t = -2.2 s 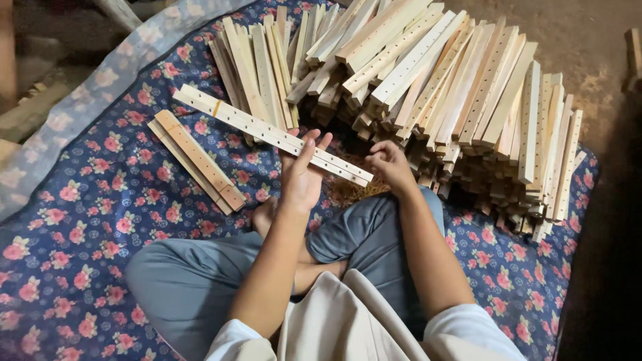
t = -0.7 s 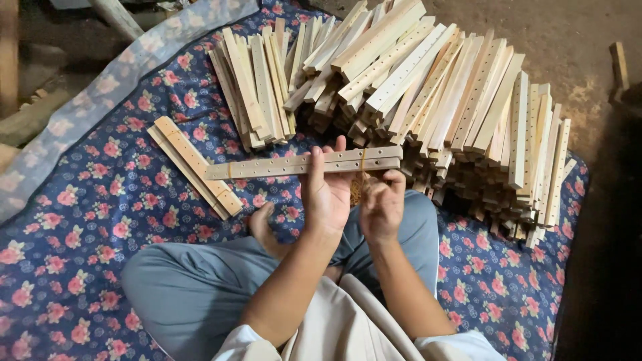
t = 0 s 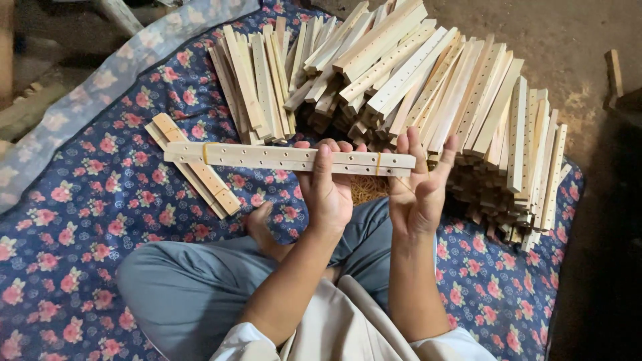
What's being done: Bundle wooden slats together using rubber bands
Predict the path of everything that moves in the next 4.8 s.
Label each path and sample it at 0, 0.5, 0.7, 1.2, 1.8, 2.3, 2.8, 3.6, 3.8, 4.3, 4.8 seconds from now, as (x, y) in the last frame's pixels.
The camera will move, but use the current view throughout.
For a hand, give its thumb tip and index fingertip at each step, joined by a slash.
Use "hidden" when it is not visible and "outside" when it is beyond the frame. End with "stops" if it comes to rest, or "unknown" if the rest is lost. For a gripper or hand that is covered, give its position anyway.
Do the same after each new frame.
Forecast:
pale drilled wooden slat bundle: (289, 158) (264, 152) (295, 115) (372, 130) (338, 150) (345, 151) (340, 151) (333, 154) (330, 158) (359, 142) (341, 159)
yellow rubber band: (379, 165) (378, 176) (361, 202) (356, 223) (351, 232) (356, 228) (360, 230) (357, 232) (350, 235) (426, 174) (414, 178)
left hand: (323, 150)/(310, 139) (343, 159)/(314, 147) (336, 149)/(326, 141) (383, 162)/(377, 162) (339, 123)/(349, 120) (327, 123)/(357, 141) (336, 74)/(345, 82) (316, 45)/(311, 35) (313, 51)/(311, 46) (279, 89)/(267, 83) (257, 127)/(248, 119)
right hand: (435, 189)/(452, 136) (381, 174)/(399, 144) (345, 232)/(347, 177) (368, 205)/(350, 189) (373, 235)/(344, 180) (402, 215)/(360, 201) (386, 201)/(358, 213) (366, 269)/(360, 209) (357, 275)/(354, 216) (429, 177)/(448, 160) (424, 176)/(424, 167)

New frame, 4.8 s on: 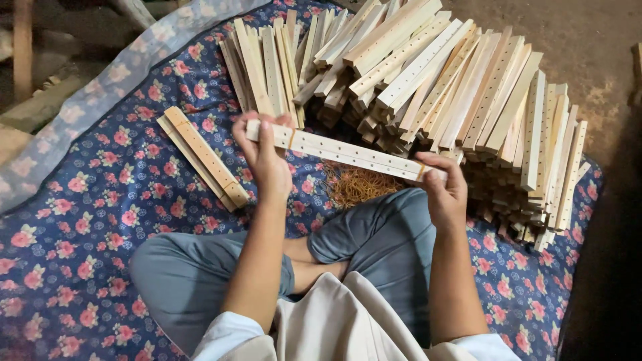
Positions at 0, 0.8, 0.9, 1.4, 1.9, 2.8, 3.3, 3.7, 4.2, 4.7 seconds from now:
pale drilled wooden slat bundle: (346, 153) (282, 114) (258, 111) (187, 156) (183, 163) (195, 166) stops
left hand: (261, 121)/(252, 114) (311, 180)/(287, 156) (291, 179)/(267, 157) (224, 192)/(201, 181) (219, 194)/(194, 187) (319, 119)/(317, 105) (356, 94)/(348, 85) (373, 86)/(365, 80) (370, 100)/(358, 97) (371, 90)/(362, 83)
right hand: (432, 170)/(432, 161) (312, 202)/(308, 166) (295, 202)/(287, 160) (240, 211)/(225, 183) (225, 217)/(214, 194) (321, 123)/(317, 109) (381, 106)/(388, 92) (399, 80)/(398, 83) (380, 116)/(385, 85) (400, 78)/(402, 70)

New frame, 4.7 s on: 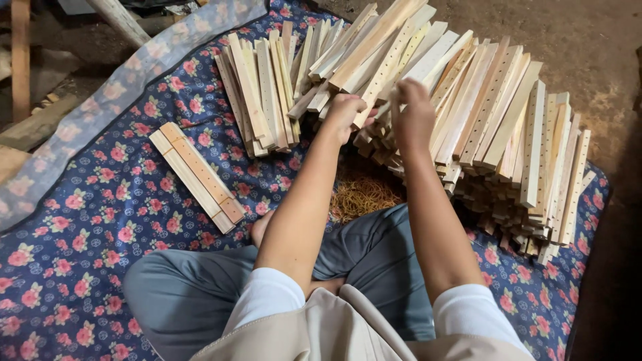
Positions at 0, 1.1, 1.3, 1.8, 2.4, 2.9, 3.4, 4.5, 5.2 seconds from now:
white and tan drilled slat bundle: (401, 72) (393, 137) (372, 162) (275, 167) (314, 170) (349, 188) (346, 206) (353, 196) (346, 196)
left hand: (365, 104)/(357, 96) (357, 228)/(345, 200) (367, 234)/(345, 197) (291, 182)/(294, 166) (335, 187)/(326, 177) (358, 206)/(354, 200) (367, 226)/(355, 211) (360, 215)/(350, 195) (364, 214)/(357, 176)
right hand: (395, 92)/(397, 85) (374, 127)/(420, 90) (354, 156)/(367, 129) (361, 188)/(363, 188) (359, 179)/(358, 169) (373, 190)/(385, 169) (374, 156)/(379, 131) (364, 199)/(365, 160) (351, 190)/(360, 184)

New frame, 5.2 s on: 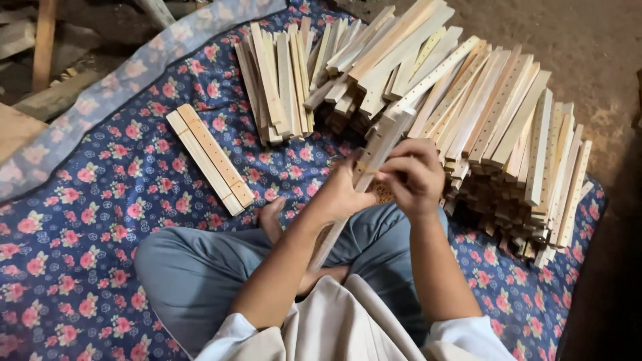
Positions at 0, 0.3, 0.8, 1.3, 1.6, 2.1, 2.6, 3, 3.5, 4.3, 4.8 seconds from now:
white and tan drilled slat bundle: (363, 180) (362, 181) (375, 207) (340, 193) (369, 176) (264, 138) (275, 148) (306, 156) (305, 153) (307, 156) (329, 159)
yellow rubber band: (367, 170) (390, 178) (395, 196) (384, 181) (377, 171) (193, 127) (206, 153) (239, 161) (231, 156) (237, 149) (253, 161)
yellow rubber band: hidden hidden hidden hidden hidden hidden hidden hidden (428, 149) (409, 156) (403, 156)
left hand: (380, 198)/(376, 162) (382, 200)/(373, 190) (374, 212)/(390, 196) (346, 199)/(364, 172) (361, 197)/(364, 170) (235, 121)/(229, 115) (251, 139)/(246, 137) (289, 147)/(272, 147) (291, 145)/(283, 141) (295, 142)/(286, 144) (300, 146)/(296, 150)
right hand: (372, 172)/(381, 167) (452, 169)/(456, 153) (443, 187)/(498, 139) (388, 184)/(440, 134) (394, 177)/(430, 111) (360, 191)/(369, 187) (371, 158)/(374, 148) (396, 162)/(418, 139) (459, 153)/(454, 147) (386, 181)/(403, 140) (402, 172)/(430, 141)

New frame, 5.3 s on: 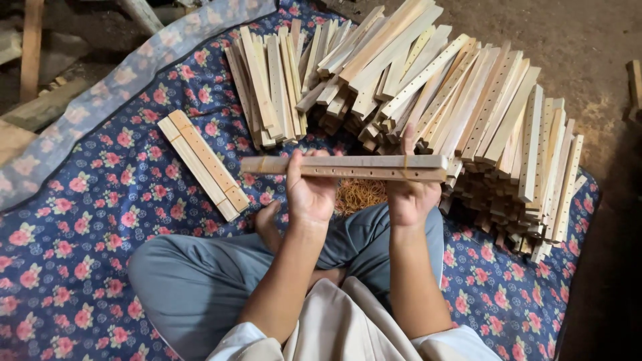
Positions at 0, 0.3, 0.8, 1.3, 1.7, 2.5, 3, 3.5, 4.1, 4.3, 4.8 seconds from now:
white and tan drilled slat bundle: (346, 167) (338, 168) (294, 153) (286, 158) (294, 154) (309, 170) (340, 167) (330, 163) (383, 123) (369, 132) (209, 140)
yellow rubber band: (261, 164) (238, 144) (203, 147) (235, 138) (251, 135) (271, 159) (304, 150) (341, 117) (390, 73) (374, 86) (188, 106)
yellow rubber band: (406, 166) (423, 180) (409, 159) (374, 193) hidden hidden hidden hidden hidden hidden hidden
left hand: (295, 150)/(300, 154) (277, 141)/(285, 142) (278, 141)/(268, 131) (293, 145)/(280, 142) (311, 145)/(296, 141) (313, 153)/(309, 159) (257, 128)/(269, 116) (278, 122)/(270, 113) (376, 185)/(370, 156) (363, 186)/(357, 160) (234, 189)/(218, 172)
right hand: (437, 157)/(416, 121) (452, 186)/(450, 125) (442, 178)/(479, 133) (381, 185)/(402, 153) (371, 189)/(384, 148) (350, 206)/(363, 170) (398, 208)/(404, 193) (379, 216)/(385, 196) (383, 178)/(392, 154) (366, 185)/(371, 162) (247, 197)/(236, 173)

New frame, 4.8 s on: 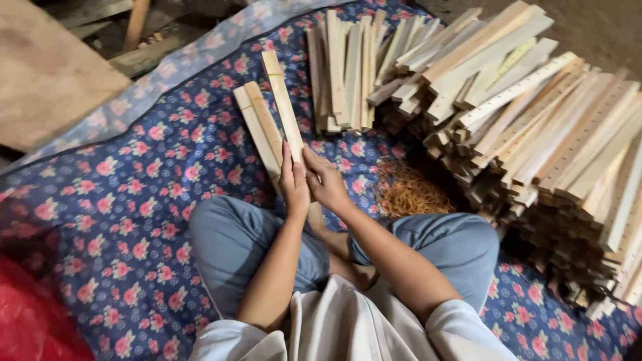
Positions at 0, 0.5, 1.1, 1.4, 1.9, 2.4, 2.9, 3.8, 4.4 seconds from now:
white and tan drilled slat bundle: (284, 112) (259, 127) (260, 129) (266, 131) stops
bunch of tan and cream wooden slats: hidden hidden hidden hidden (469, 40) (466, 43) (488, 49) (379, 146) (388, 144)
left hand: (298, 164)/(287, 144) (270, 160)/(260, 145) (275, 148)/(266, 131) (354, 117)/(355, 105) (397, 87)/(395, 83) (404, 84)/(395, 71) (447, 72)/(439, 74) (383, 183)/(377, 162) (386, 181)/(378, 165)
right hand: (308, 174)/(303, 149) (276, 171)/(267, 154) (288, 160)/(283, 141) (387, 97)/(388, 76) (424, 74)/(427, 66) (441, 81)/(444, 78) (446, 82)/(468, 79) (417, 168)/(415, 165) (412, 167)/(420, 157)

